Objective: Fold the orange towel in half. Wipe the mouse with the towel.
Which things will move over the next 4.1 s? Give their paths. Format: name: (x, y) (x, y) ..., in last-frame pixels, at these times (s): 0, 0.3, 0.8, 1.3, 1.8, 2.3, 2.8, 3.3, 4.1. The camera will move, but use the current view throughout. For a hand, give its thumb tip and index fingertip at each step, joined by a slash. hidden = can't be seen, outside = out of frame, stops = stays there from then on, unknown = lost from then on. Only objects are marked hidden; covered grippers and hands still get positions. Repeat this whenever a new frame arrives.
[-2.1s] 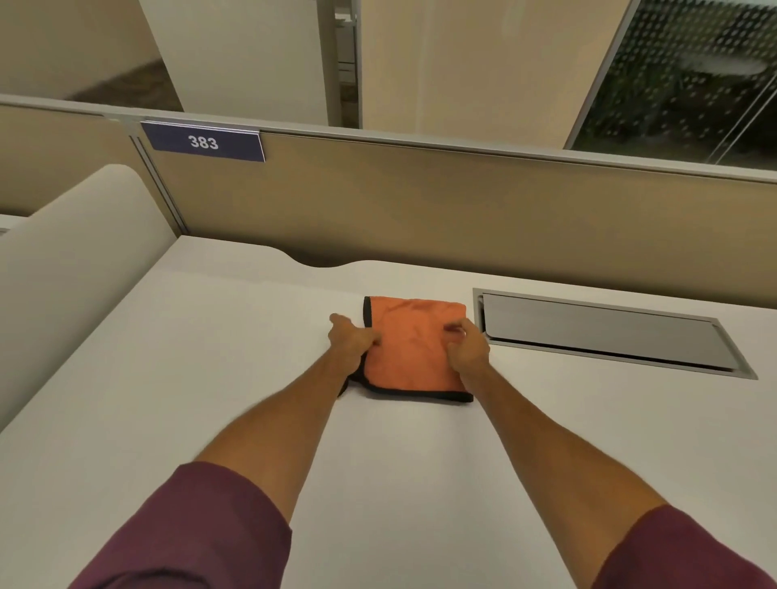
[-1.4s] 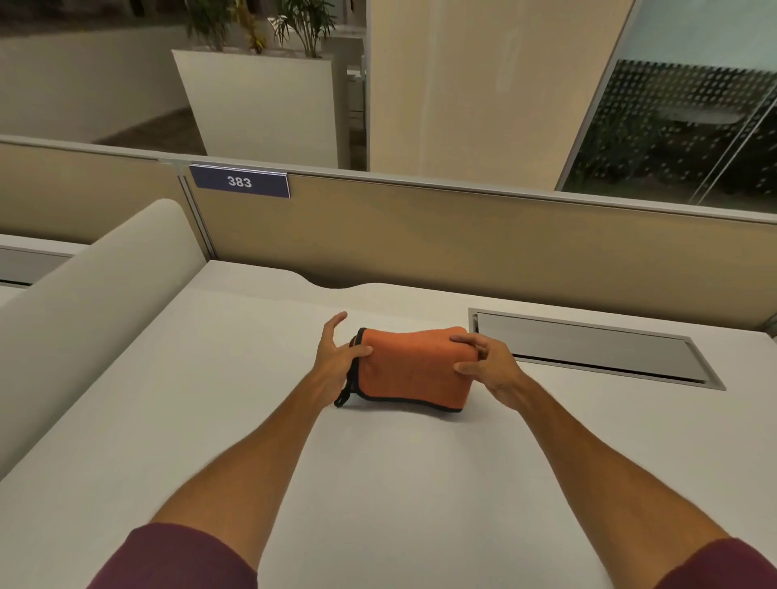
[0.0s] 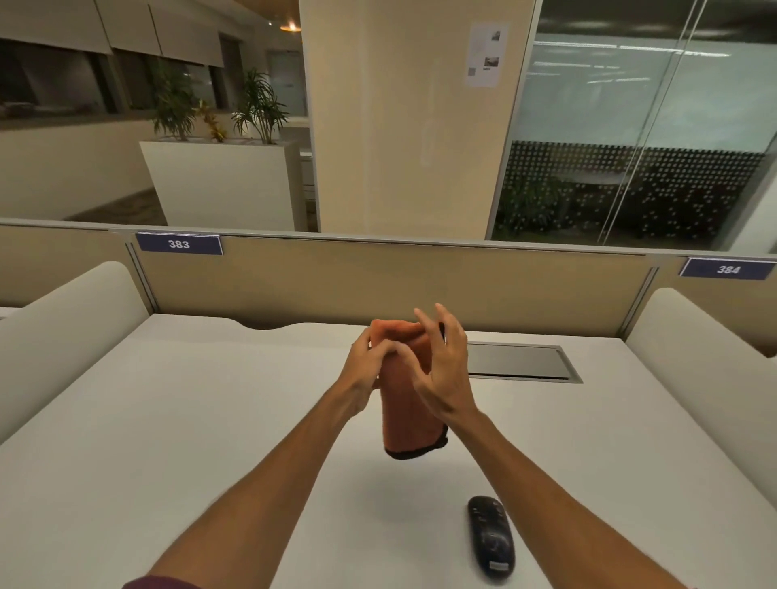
orange towel with black trim: (408, 391) (479, 410) (557, 484) (562, 572) (557, 577) (546, 557) (542, 555) (542, 560) (550, 541)
left hand: (398, 343)/(411, 331) (456, 348)/(475, 347) (500, 457)/(474, 428) outside/(479, 482) (522, 582)/(479, 484) stops
right hand: (402, 349)/(417, 313) (441, 379)/(462, 328) (519, 433)/(519, 395) (514, 510)/(509, 469) (505, 504)/(497, 477) (496, 488)/(491, 475) (498, 489)/(493, 474) (497, 490)/(493, 479) (497, 499)/(493, 481)

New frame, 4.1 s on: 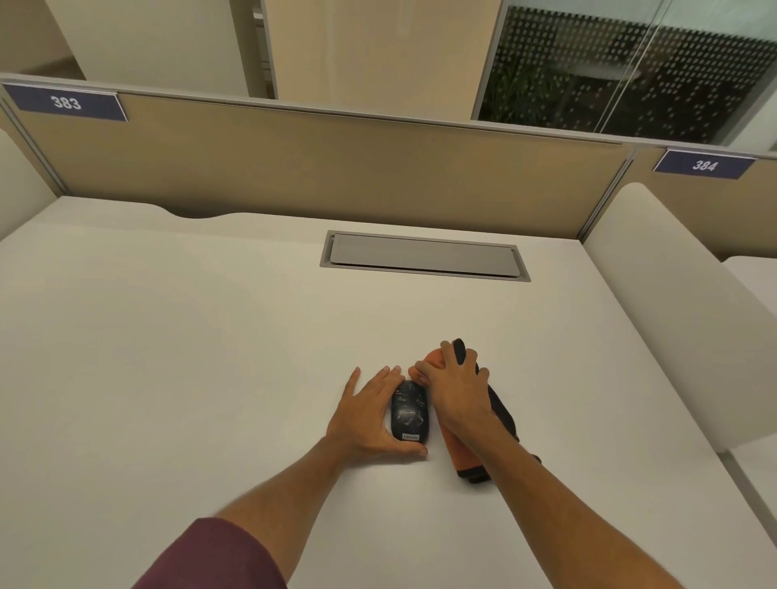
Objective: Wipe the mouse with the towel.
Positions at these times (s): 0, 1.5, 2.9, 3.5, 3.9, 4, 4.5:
orange towel with black trim: (464, 417) (457, 469) (460, 471) (462, 468) (459, 463) (458, 466) (462, 451)
right hand: (420, 382)/(419, 366) (429, 426)/(409, 401) (418, 454)/(403, 431) (431, 444)/(409, 417) (437, 426)/(417, 397) (430, 431)/(412, 403) (438, 411)/(419, 394)

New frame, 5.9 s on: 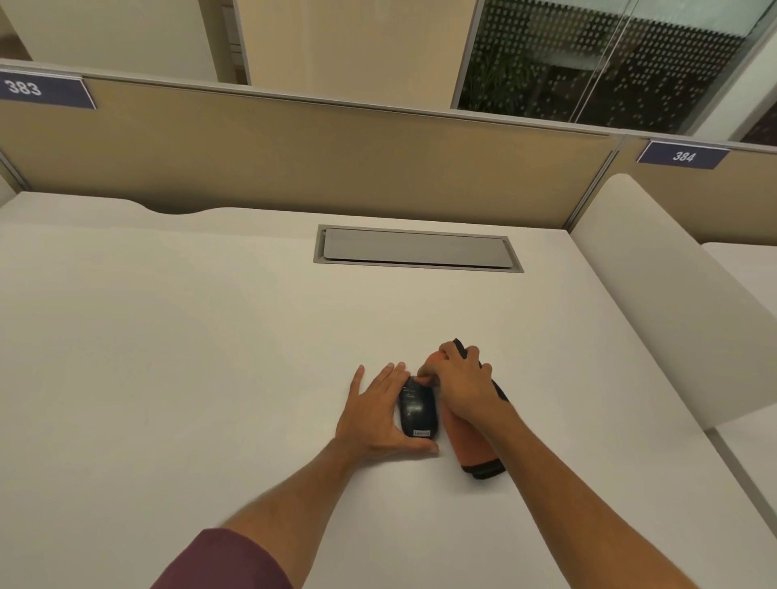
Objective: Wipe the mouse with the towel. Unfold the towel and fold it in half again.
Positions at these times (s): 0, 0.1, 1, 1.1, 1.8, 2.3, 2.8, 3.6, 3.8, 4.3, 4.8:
orange towel with black trim: (466, 415) (470, 420) (464, 397) (465, 396) (462, 420) (465, 427) (482, 458) (497, 463) (498, 448) (436, 348) (379, 324)
left hand: (439, 446)/(411, 367) (439, 446)/(411, 367) (438, 443)/(412, 367) (438, 444)/(411, 367) (439, 444)/(410, 366) (438, 445)/(409, 366) (440, 446)/(410, 368) (439, 449)/(408, 368) (439, 451)/(406, 364) (430, 294)/(422, 287) (365, 249)/(375, 247)
right hand: (426, 375)/(418, 375) (425, 377)/(420, 377) (423, 378)/(424, 367) (423, 374)/(425, 366) (421, 369)/(420, 368) (427, 369)/(421, 362) (456, 416)/(435, 394) (465, 421)/(447, 402) (469, 393)/(464, 362) (416, 312)/(435, 253) (386, 288)/(405, 250)

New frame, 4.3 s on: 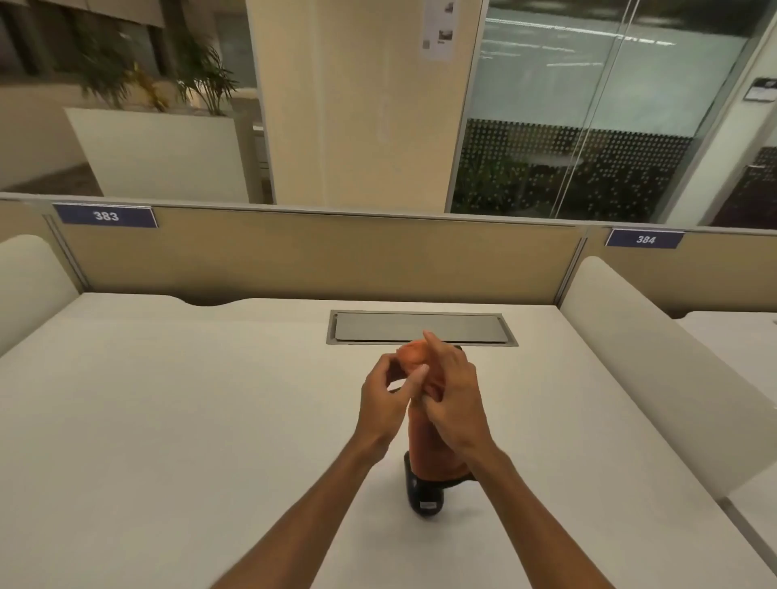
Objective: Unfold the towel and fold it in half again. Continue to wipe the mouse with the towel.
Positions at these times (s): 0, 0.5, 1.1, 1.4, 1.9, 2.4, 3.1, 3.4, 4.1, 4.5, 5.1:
orange towel with black trim: (432, 415) (381, 393) (371, 388) (378, 392) (378, 405) (368, 473) (390, 513) (389, 512) (376, 482) (376, 486) (372, 535)
left hand: (424, 367)/(417, 361) (368, 332)/(376, 330) (356, 332)/(361, 329) (343, 332)/(341, 318) (389, 361)/(382, 319) (387, 419)/(380, 383) (415, 459)/(411, 428) (416, 457)/(416, 437) (411, 437)/(415, 435) (410, 441)/(414, 436) (405, 495)/(420, 468)
right hand: (413, 383)/(426, 333) (385, 363)/(401, 331) (371, 349)/(375, 336) (378, 343)/(381, 341) (400, 351)/(371, 352) (421, 478)/(434, 424) (416, 513)/(424, 439) stops

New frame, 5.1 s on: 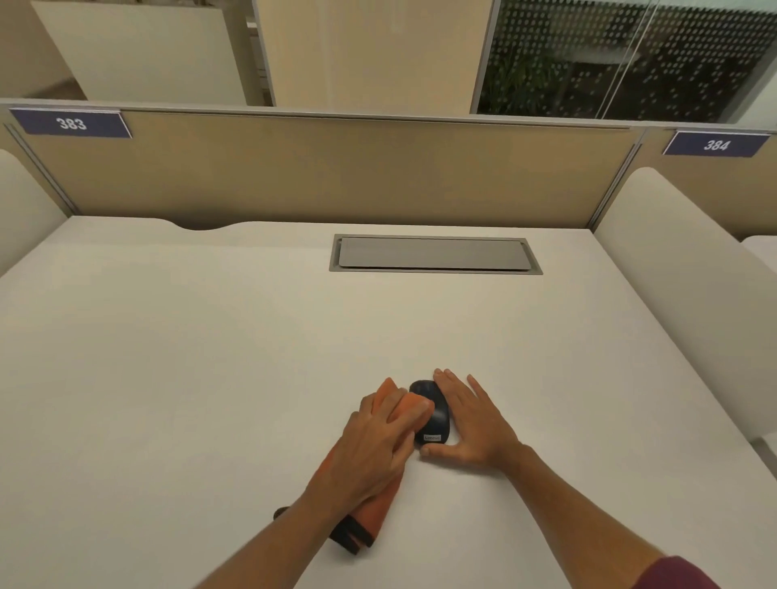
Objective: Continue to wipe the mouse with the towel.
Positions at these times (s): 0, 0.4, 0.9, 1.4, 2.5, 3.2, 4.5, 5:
orange towel with black trim: (373, 466) (387, 444) (381, 450) (366, 475) (386, 423) (379, 405) (391, 452) (388, 459)
left hand: (408, 429)/(425, 403) (416, 403)/(431, 380) (408, 407)/(423, 377) (407, 438)/(429, 415) (402, 367)/(412, 365) (417, 367)/(425, 363) (418, 409)/(428, 384) (417, 420)/(431, 389)

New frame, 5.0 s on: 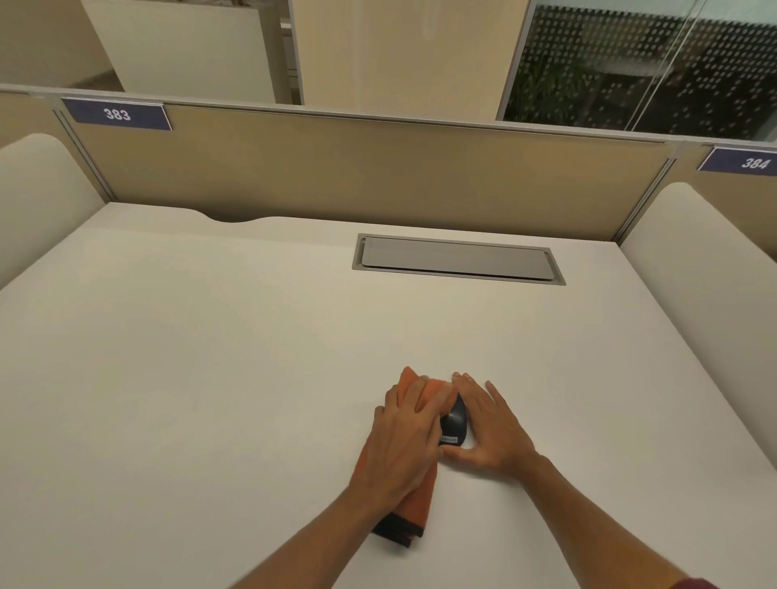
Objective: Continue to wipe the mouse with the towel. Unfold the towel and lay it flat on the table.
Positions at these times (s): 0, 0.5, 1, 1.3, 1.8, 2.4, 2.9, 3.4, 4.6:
orange towel with black trim: (406, 458) (388, 489) (399, 471) (381, 462) (395, 457) (377, 383) (362, 314) (302, 253) (276, 241)
left hand: (436, 421)/(452, 391) (432, 458)/(450, 441) (433, 446)/(453, 425) (422, 422)/(433, 409) (421, 411)/(428, 390) (355, 329)/(348, 304) (337, 252)/(341, 214) (278, 164)/(308, 143) (235, 203)/(238, 200)
right hand: (434, 447)/(449, 377) (435, 445)/(451, 377) (435, 445)/(452, 376) (435, 450)/(452, 377) (435, 448)/(451, 377) (450, 416)/(479, 361) (381, 257)/(383, 228) (323, 192)/(330, 188) (316, 207)/(322, 203)

